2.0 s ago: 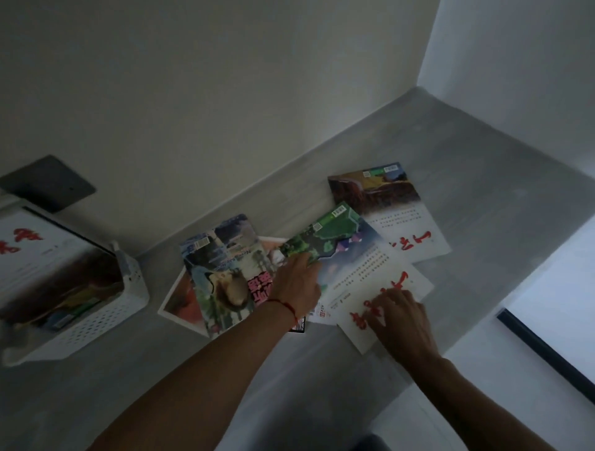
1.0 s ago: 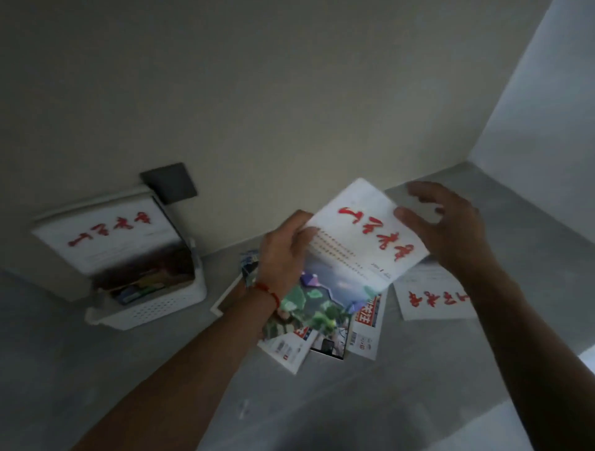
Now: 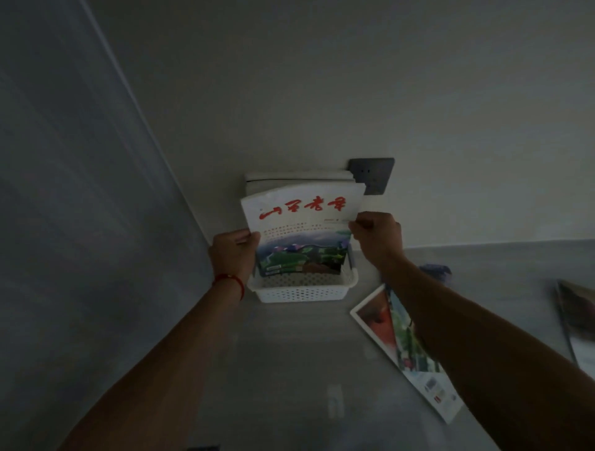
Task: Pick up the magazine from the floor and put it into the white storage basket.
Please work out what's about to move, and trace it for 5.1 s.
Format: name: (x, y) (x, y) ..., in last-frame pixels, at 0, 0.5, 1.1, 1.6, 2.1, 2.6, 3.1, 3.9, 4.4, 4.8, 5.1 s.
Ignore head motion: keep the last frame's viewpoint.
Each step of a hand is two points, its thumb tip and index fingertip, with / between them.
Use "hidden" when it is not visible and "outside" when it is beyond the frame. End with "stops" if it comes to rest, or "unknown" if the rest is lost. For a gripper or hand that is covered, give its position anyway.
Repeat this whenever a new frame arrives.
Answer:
white magazine with green landscape cover: (302, 232) (303, 234) (286, 231) (286, 231) (286, 231) hidden hidden hidden hidden hidden hidden
white magazine with brown landscape cover: (581, 330) (581, 330) (581, 330) outside outside outside outside (353, 242) (302, 245) (308, 237) (300, 206)
magazine with woman and pink title: (412, 335) (412, 335) (439, 321) (422, 313) (422, 313) (422, 313) (422, 313) (422, 313) (422, 313) (422, 313) (430, 319)
left hand: (255, 234)/(255, 237) (255, 236)/(259, 241) (392, 353)/(404, 338) (529, 416)/(534, 394) outside outside outside (281, 248)/(278, 259) (252, 246)/(257, 260) (268, 261)/(271, 243) (269, 278)/(270, 267)
right hand: (353, 225)/(351, 234) (353, 237)/(347, 232) (499, 347)/(488, 331) outside outside outside outside (408, 239)/(416, 255) (350, 230)/(352, 241) (346, 252)/(345, 236) (397, 346)/(432, 319)

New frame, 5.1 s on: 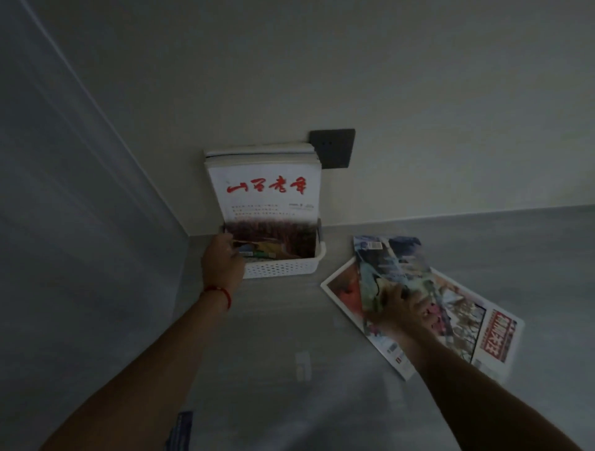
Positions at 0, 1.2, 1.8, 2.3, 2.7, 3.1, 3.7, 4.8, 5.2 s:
magazine with woman and pink title: (398, 288) (396, 404) (303, 251) (260, 223) (264, 221) stops
magazine with red and blue sunset cover: (358, 307) (358, 307) (358, 307) (358, 307) (358, 307) (358, 307) (384, 306) (389, 302) (291, 243)
left hand: (236, 253)/(238, 243) (376, 355)/(371, 345) (264, 260)/(267, 248) (216, 221)/(220, 231) (225, 219)/(228, 234) (223, 214)/(226, 226) (260, 265)/(257, 243) (361, 274)/(370, 268) (252, 227)/(256, 213)
right hand: (363, 313)/(399, 288) (456, 388)/(454, 368) (348, 248)/(347, 247) (300, 212)/(299, 219) (306, 242)/(304, 240) (285, 236)/(287, 227) (395, 315)/(419, 293) (408, 274)/(406, 264) (360, 255)/(346, 247)

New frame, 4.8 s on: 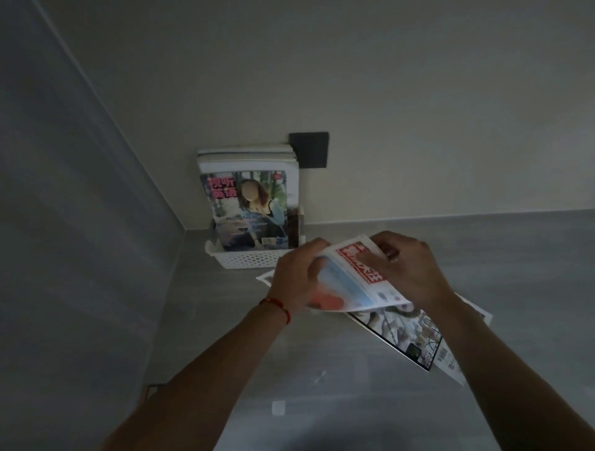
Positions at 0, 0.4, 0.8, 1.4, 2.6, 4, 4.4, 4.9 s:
magazine with red and blue sunset cover: (344, 279) (260, 223) (228, 192) (234, 202) (245, 222) stops
black-bordered magazine with illustrated figure: (404, 330) (404, 330) (404, 330) (404, 330) (352, 348) (255, 199) (251, 220) (253, 220)
left hand: (324, 255)/(332, 251) (229, 211)/(233, 200) (206, 193)/(205, 184) (211, 202)/(211, 205) (328, 329)/(334, 311) (206, 209)/(204, 219) (206, 219)/(210, 233) (220, 232)/(228, 225)
right hand: (361, 254)/(361, 247) (325, 240)/(311, 232) (278, 192)/(280, 191) (286, 205)/(283, 212) (369, 364)/(359, 321) (291, 197)/(288, 201) (285, 213)/(281, 223) (284, 230)/(277, 226)

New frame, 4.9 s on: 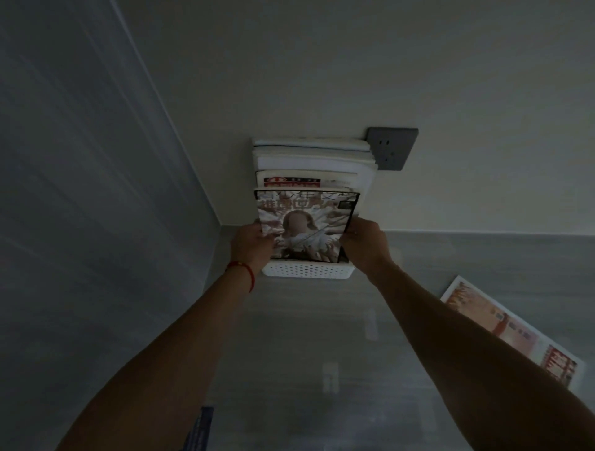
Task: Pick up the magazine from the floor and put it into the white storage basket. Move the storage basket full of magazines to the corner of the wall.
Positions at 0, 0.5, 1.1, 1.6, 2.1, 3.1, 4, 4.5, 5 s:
magazine with pink and orange cover: (509, 330) (509, 330) (512, 361) (509, 434) (483, 428) (307, 220) (303, 222) (312, 235) (351, 274)
white perforated storage basket: (308, 269) (308, 269) (308, 269) (308, 269) (308, 269) (308, 269) (307, 269) (313, 286) (343, 323)
left hand: (270, 238)/(277, 229) (264, 260)/(264, 236) (414, 381)/(430, 347) (432, 398)/(431, 367) (414, 387)/(426, 377) (261, 215)/(265, 224) (283, 237)/(274, 206) (292, 247)/(281, 220) (322, 284)/(305, 247)
right hand: (347, 243)/(338, 236) (374, 258)/(375, 238) (483, 405)/(505, 349) (508, 437)/(491, 391) (492, 412)/(505, 378) (360, 216)/(353, 216) (328, 230)/(347, 213) (338, 245)/(355, 226) (376, 280)/(391, 256)

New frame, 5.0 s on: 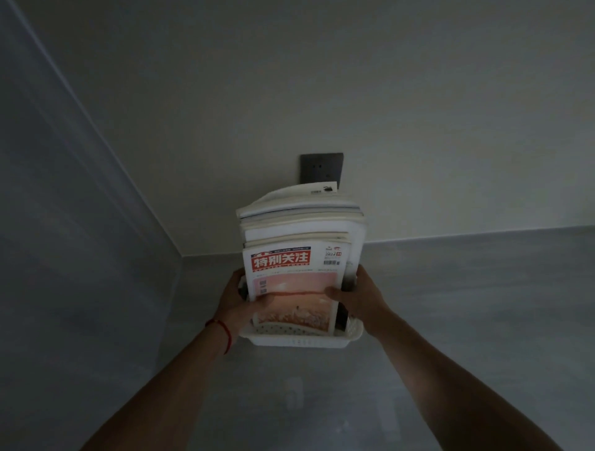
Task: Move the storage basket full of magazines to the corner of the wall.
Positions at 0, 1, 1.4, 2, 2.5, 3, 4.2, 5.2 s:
magazine with pink and orange cover: (296, 286) (294, 283) (295, 291) (301, 295) (462, 304) outside outside outside
white perforated storage basket: (300, 337) (299, 333) (299, 333) (309, 338) (455, 350) outside outside outside
left hand: (276, 301)/(259, 268) (271, 296)/(256, 262) (272, 306)/(266, 273) (285, 310)/(278, 285) (442, 315)/(430, 286) outside outside outside
right hand: (324, 291)/(338, 267) (326, 285)/(330, 252) (322, 297)/(327, 260) (335, 300)/(350, 271) (501, 327)/(519, 303) outside outside outside

